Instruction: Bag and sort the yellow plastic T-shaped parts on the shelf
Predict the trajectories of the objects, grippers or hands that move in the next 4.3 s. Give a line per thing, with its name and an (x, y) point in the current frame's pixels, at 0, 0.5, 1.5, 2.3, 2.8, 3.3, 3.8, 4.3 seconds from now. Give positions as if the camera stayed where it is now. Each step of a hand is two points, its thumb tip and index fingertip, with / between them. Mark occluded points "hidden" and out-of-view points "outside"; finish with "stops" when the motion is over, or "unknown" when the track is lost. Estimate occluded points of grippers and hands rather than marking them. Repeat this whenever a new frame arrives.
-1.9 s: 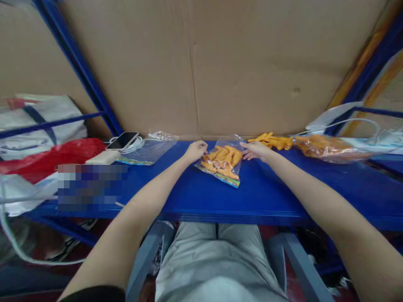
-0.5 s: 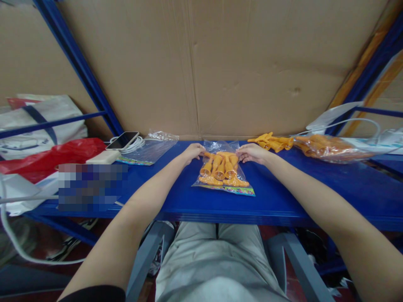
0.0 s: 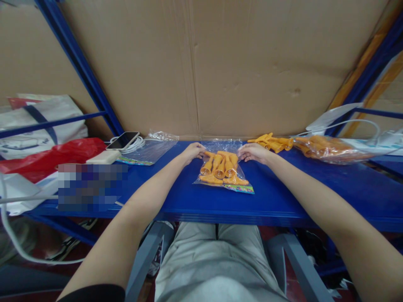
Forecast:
left hand: (207, 149)/(204, 149) (209, 152)/(207, 151) (201, 153)/(209, 151) (199, 151)/(207, 153) (200, 149)/(207, 151) (204, 150)/(210, 148) (213, 153)/(220, 149) (213, 153)/(221, 149)
right hand: (237, 153)/(239, 151) (235, 153)/(236, 150) (241, 155)/(239, 154) (243, 153)/(240, 157) (242, 151)/(237, 156) (232, 149)/(239, 151) (236, 159)/(239, 159) (228, 161)/(230, 161)

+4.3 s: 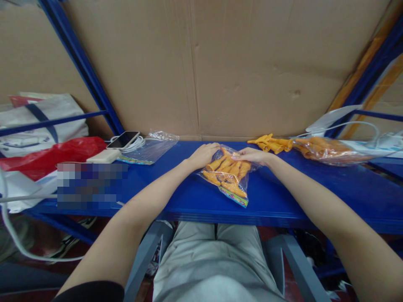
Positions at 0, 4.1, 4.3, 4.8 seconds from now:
clear plastic bag full of yellow parts: (227, 171) (334, 141) stops
left hand: (213, 153)/(221, 149) (202, 154)/(208, 153) stops
right hand: (227, 161)/(230, 161) (357, 137)/(390, 133) (350, 141)/(386, 136) (349, 144)/(358, 139)

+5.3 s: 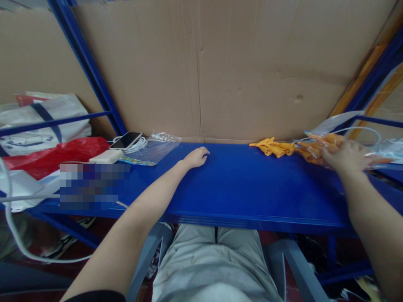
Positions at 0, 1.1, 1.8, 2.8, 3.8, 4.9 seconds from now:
clear plastic bag with colorful header: (152, 150) (152, 150) (154, 148) (174, 148) (206, 149) (206, 148)
yellow plastic T-shaped part: hidden hidden hidden (260, 145) (260, 145) (247, 143)
left hand: (205, 156)/(210, 155) (204, 155)/(209, 153) (184, 152)/(178, 151) (187, 158)/(188, 154) (201, 159)/(213, 157) (205, 158)/(210, 157)
right hand: (319, 147)/(339, 142) (304, 143)/(321, 134) (256, 152)/(257, 147) (256, 154)/(255, 154) (260, 153)/(261, 145) (251, 145)/(252, 142)

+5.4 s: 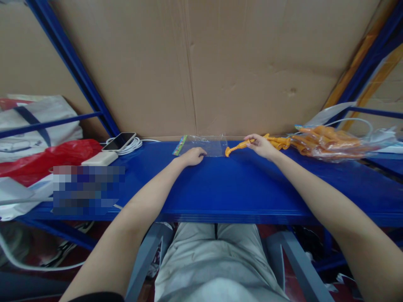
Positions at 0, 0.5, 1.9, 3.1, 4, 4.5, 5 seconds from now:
yellow plastic T-shaped part: (239, 146) (238, 144) (228, 152) (203, 148) (195, 151) (196, 152) (197, 155)
left hand: (201, 156)/(207, 155) (202, 156)/(207, 156) (187, 153)/(186, 146) (187, 149)/(187, 144) (182, 148)/(184, 142) (184, 146)/(186, 140) (196, 148)/(200, 150)
right hand: (244, 144)/(244, 141) (244, 144)/(240, 141) (231, 156)/(231, 150) (211, 151)/(207, 147) (198, 156)/(198, 150) (200, 157)/(199, 151) (199, 158)/(199, 154)

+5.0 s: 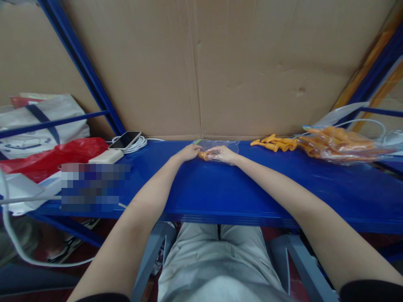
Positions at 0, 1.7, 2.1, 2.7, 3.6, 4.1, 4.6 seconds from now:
clear plastic bag with colorful header: (212, 149) (211, 151) (211, 151) (212, 150) (222, 154) (230, 157) (230, 157)
yellow plastic T-shaped part: (201, 155) (202, 155) (202, 155) (202, 155) (214, 157) (221, 161) (221, 160)
yellow plastic T-shaped part: (264, 144) (264, 145) (245, 146) (245, 153) (234, 148) (231, 151) (229, 150)
left hand: (200, 148)/(204, 150) (198, 147)/(201, 152) (198, 147)/(200, 152) (199, 146)/(201, 150) (210, 150)/(212, 147) (217, 153)/(220, 151) (218, 153)/(221, 154)
right hand: (204, 158)/(203, 154) (268, 150)/(269, 148) (249, 149)/(246, 145) (250, 155)/(246, 152) (239, 151)/(240, 150) (234, 155)/(234, 152) (234, 153)/(234, 150)

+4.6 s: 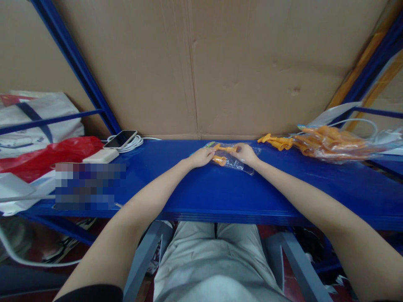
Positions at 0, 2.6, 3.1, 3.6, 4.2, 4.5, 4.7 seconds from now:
clear plastic bag with colorful header: (226, 156) (205, 148) hidden hidden (210, 150) (213, 153) (216, 154)
yellow plastic T-shaped part: (218, 159) (198, 153) (198, 153) (198, 153) (203, 155) (205, 157) (206, 159)
yellow plastic T-shaped part: (225, 149) (201, 144) (201, 144) (201, 144) (208, 145) (209, 147) (211, 149)
yellow plastic T-shaped part: hidden (264, 142) (256, 151) (254, 151) (242, 150) (237, 152) (235, 150)
left hand: (215, 152)/(218, 153) (192, 145)/(192, 148) unknown
right hand: (230, 152)/(231, 149) (257, 137)/(254, 124) (259, 149)/(256, 146) (260, 154)/(260, 156) (248, 151)/(249, 149) (245, 152)/(244, 151) (243, 151)/(242, 149)

